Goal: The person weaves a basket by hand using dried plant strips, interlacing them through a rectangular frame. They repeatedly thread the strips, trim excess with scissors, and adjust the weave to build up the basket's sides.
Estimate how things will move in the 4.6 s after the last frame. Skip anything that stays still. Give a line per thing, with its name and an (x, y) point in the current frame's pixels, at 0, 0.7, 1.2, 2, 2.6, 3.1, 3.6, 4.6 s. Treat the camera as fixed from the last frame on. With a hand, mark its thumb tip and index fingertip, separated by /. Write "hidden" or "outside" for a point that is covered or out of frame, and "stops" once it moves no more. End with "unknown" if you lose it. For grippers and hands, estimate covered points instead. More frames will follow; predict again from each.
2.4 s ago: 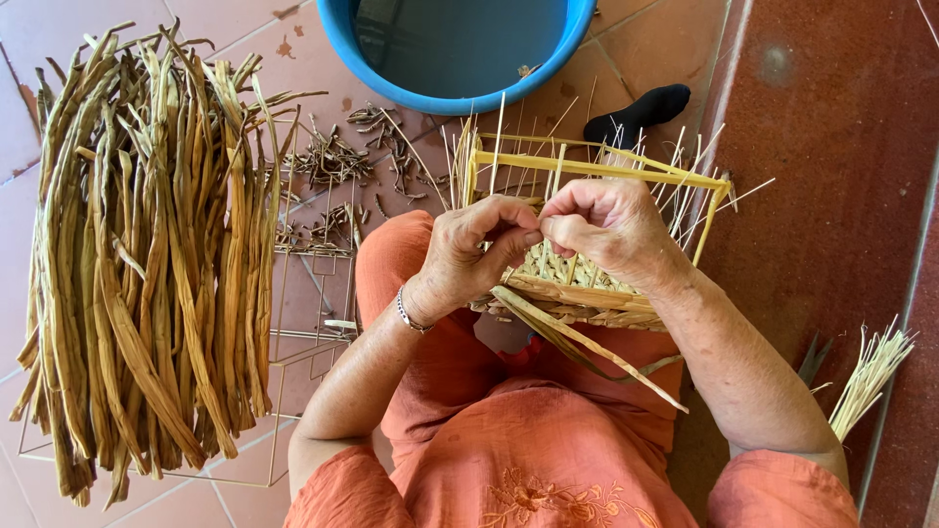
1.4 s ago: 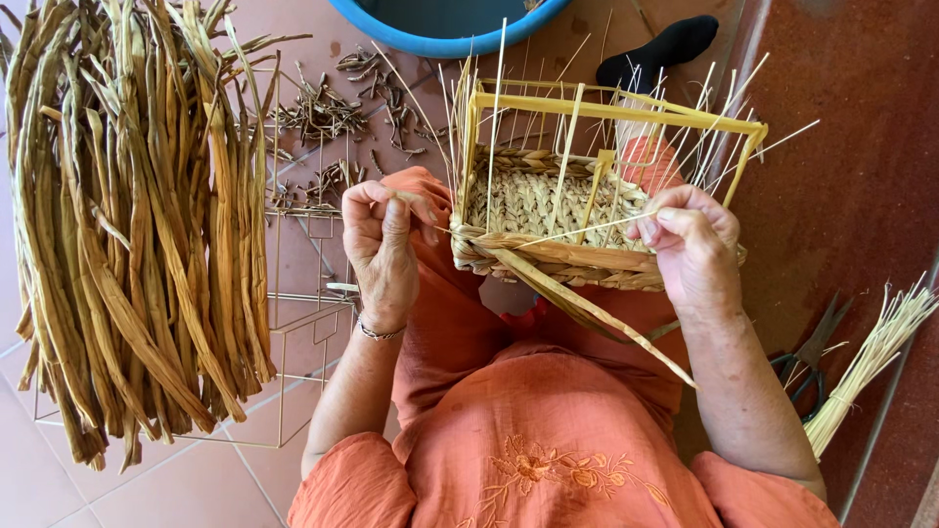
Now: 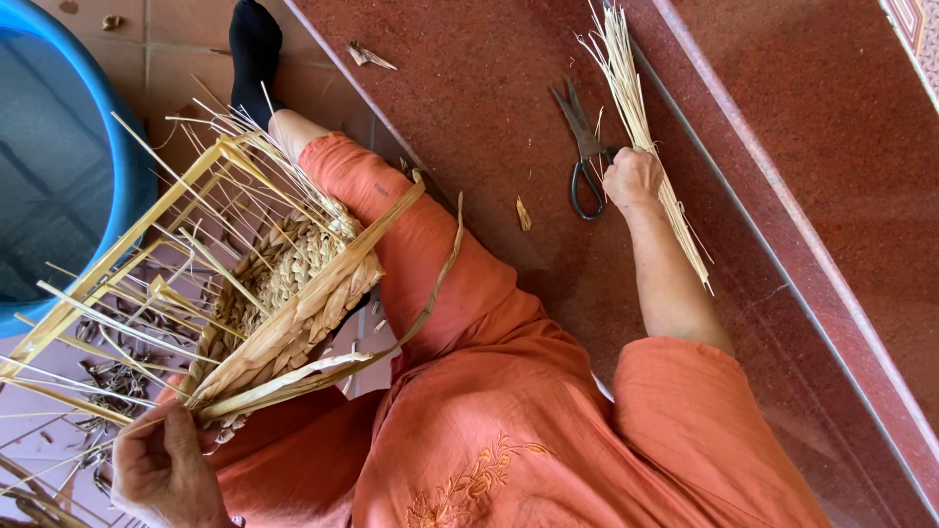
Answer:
woven basket on rectangular frame: (242, 290) (220, 313) (181, 346) (194, 340) (195, 339) (195, 339) (203, 339) (218, 299)
black-handled scissors: (590, 151) (538, 172) (244, 425) (294, 380) (484, 201) (627, 178) (607, 176) (491, 261)
thin pale reed offcut: hidden hidden (165, 374) hidden hidden (492, 245) (410, 224) (410, 224)
left hand: (177, 407)/(181, 413) (180, 419)/(169, 425) (170, 451)/(154, 453) (159, 426)/(156, 434) (295, 467)/(270, 438) (533, 314)/(544, 262) (190, 444)/(152, 432) (228, 393)/(219, 353)
right hand: (615, 164)/(618, 165) (554, 212)/(543, 159) (344, 383)/(281, 354) (377, 340)/(305, 332) (490, 235)/(502, 203) (610, 190)/(624, 179) (603, 206)/(621, 167) (246, 331)/(233, 328)

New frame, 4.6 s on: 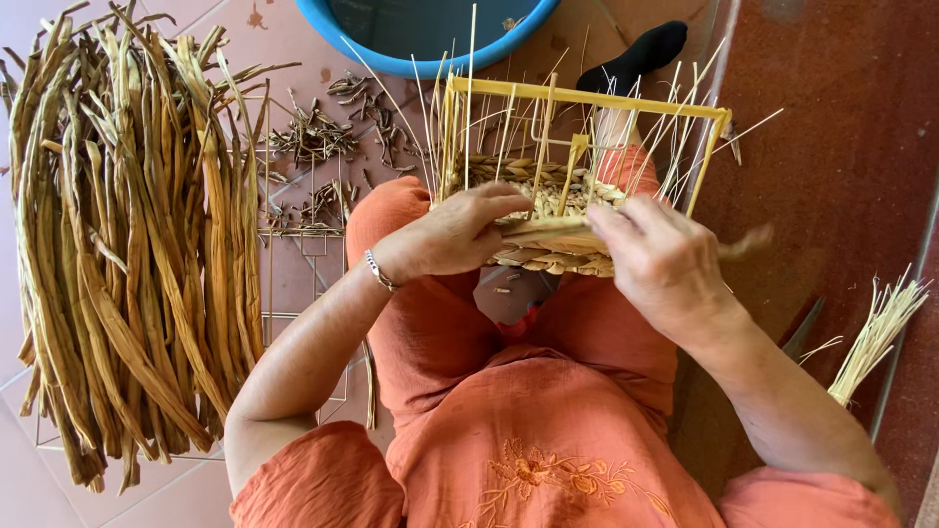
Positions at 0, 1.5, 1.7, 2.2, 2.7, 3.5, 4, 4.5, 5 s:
woven basket on rectangular frame: (569, 179) (570, 186) (565, 186) (565, 186) (560, 192) (562, 187) (570, 195) (565, 197) (559, 190)
left hand: (496, 237)/(527, 209) (520, 209)/(530, 177) (528, 241)/(543, 215) (526, 218)/(523, 197) (562, 223)/(543, 231) (558, 203)/(536, 221) (446, 193)/(438, 179) (450, 220)/(435, 216) (449, 218)/(432, 211)
right hand: (594, 219)/(591, 209) (578, 301)/(603, 264) (610, 316)/(611, 278) (570, 227)/(571, 228) (566, 203)/(554, 177) (655, 232)/(648, 272) (688, 258)/(650, 255) (654, 271)/(642, 259) (866, 287)/(830, 278)

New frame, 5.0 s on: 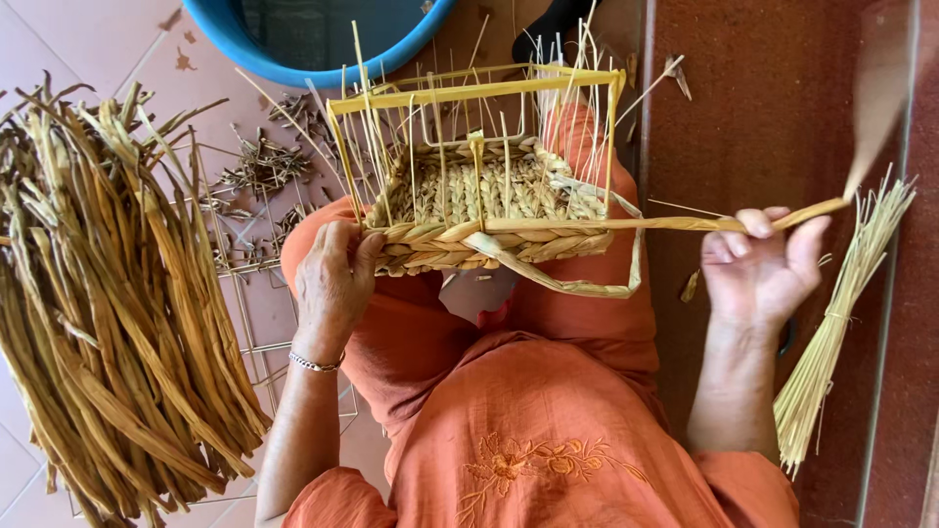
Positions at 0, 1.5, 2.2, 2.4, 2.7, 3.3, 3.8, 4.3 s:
left hand: (380, 235)/(361, 233) (507, 223)/(509, 208) (502, 216)/(491, 216) (508, 210)/(499, 197) (500, 213)/(514, 191) (512, 257)/(529, 220) (537, 214)/(536, 199) (519, 224)/(515, 219)
right hand: (828, 218)/(784, 218) (563, 218)/(572, 220) (539, 240)/(559, 235) (605, 263)/(605, 241) (683, 240)/(715, 219) (580, 197)/(584, 183) (613, 209)/(620, 215) (552, 225)/(575, 216)

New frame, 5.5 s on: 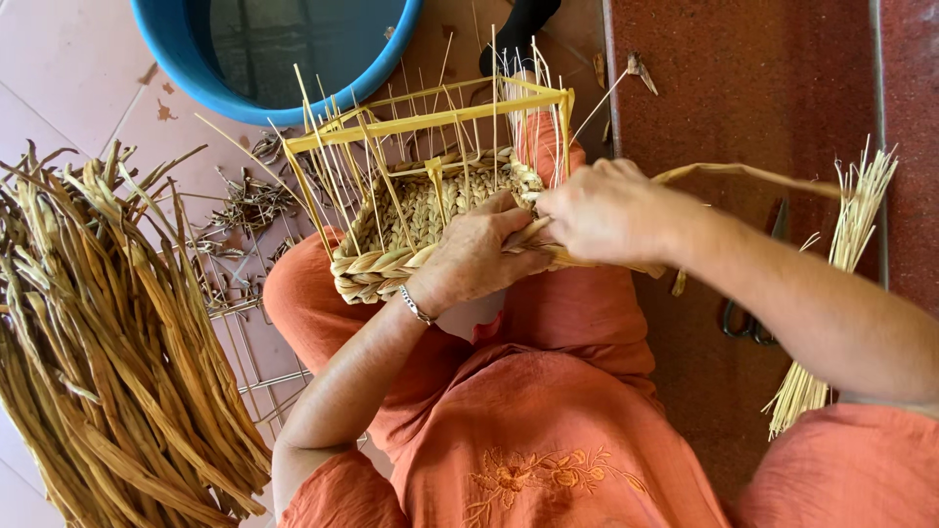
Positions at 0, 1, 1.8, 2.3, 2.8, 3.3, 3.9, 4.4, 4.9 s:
left hand: (541, 260)/(523, 238) (526, 254)/(518, 241) (552, 248)/(552, 218) (561, 220)/(541, 227) (558, 199)/(537, 218) (560, 193)/(536, 214) (534, 222)/(557, 220) (504, 255)/(523, 261) (553, 302)/(576, 272)
right hand: (565, 221)/(576, 233) (547, 233)/(574, 219) (624, 220)/(640, 203) (559, 173)/(550, 163) (641, 168)/(626, 179) (699, 181)/(674, 200) (573, 281)/(566, 269) (570, 214)/(567, 221) (552, 212)/(543, 201)

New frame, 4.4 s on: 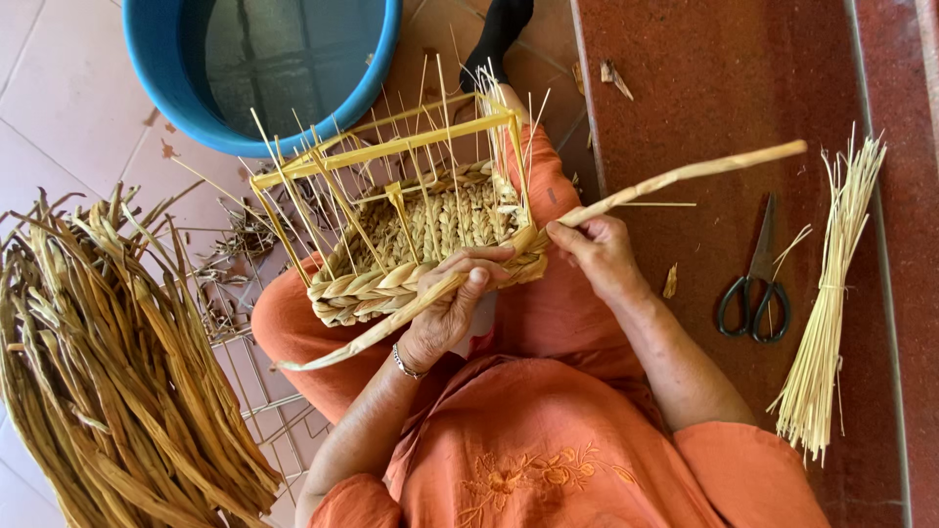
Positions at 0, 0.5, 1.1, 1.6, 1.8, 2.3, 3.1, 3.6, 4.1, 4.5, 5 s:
woven basket on rectangular frame: (411, 220) (417, 224) (407, 222) (423, 233) (437, 226) (456, 212) (397, 235) (413, 227) (418, 228) stops
long dried plant strip: hidden hidden hidden hidden hidden (153, 468) (305, 335) (315, 300) (322, 299) (322, 296) (321, 308)
left hand: (483, 270)/(504, 275) (535, 314)/(554, 284) (509, 236)/(471, 199) (342, 290)/(320, 268) (205, 372)/(190, 366) (197, 452)/(193, 458) (367, 338)/(377, 354) (493, 257)/(504, 211) (488, 286)/(513, 242) (556, 317)/(559, 288) (477, 259)/(484, 231)
right hand: (552, 225)/(550, 232) (535, 224)/(525, 215) (532, 216)/(524, 185) (536, 229)/(542, 203) (534, 224)/(540, 206) (559, 218)/(566, 210) (506, 276)/(511, 269) (537, 232)/(539, 223) (531, 231)/(504, 210) (530, 229)/(516, 220) (527, 252)/(519, 237)

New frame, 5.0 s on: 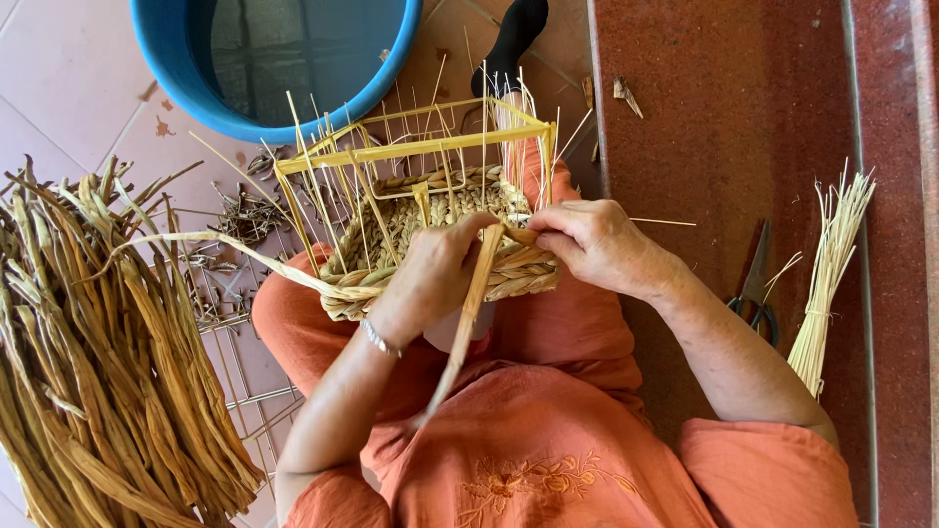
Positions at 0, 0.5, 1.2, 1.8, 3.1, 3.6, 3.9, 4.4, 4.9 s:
long dried plant strip: (326, 287) (331, 321) (323, 322) (343, 315) (378, 276) (379, 287) (371, 278) (341, 287) (350, 298)
left hand: (486, 250)/(495, 222) (502, 269)/(512, 271) (457, 287)/(446, 277) (453, 329)/(464, 301) (485, 319)/(484, 270) (408, 301)/(395, 298) (462, 324)/(432, 274) (404, 284)/(418, 276) (438, 259)/(447, 264)
right hand: (537, 246)/(530, 230) (530, 228)/(535, 219) (513, 226)/(529, 236) (504, 238)/(502, 231) (502, 242)/(497, 237) (493, 235)/(507, 238) (481, 228)/(479, 229) (483, 258)/(479, 240) (490, 248)/(483, 232)

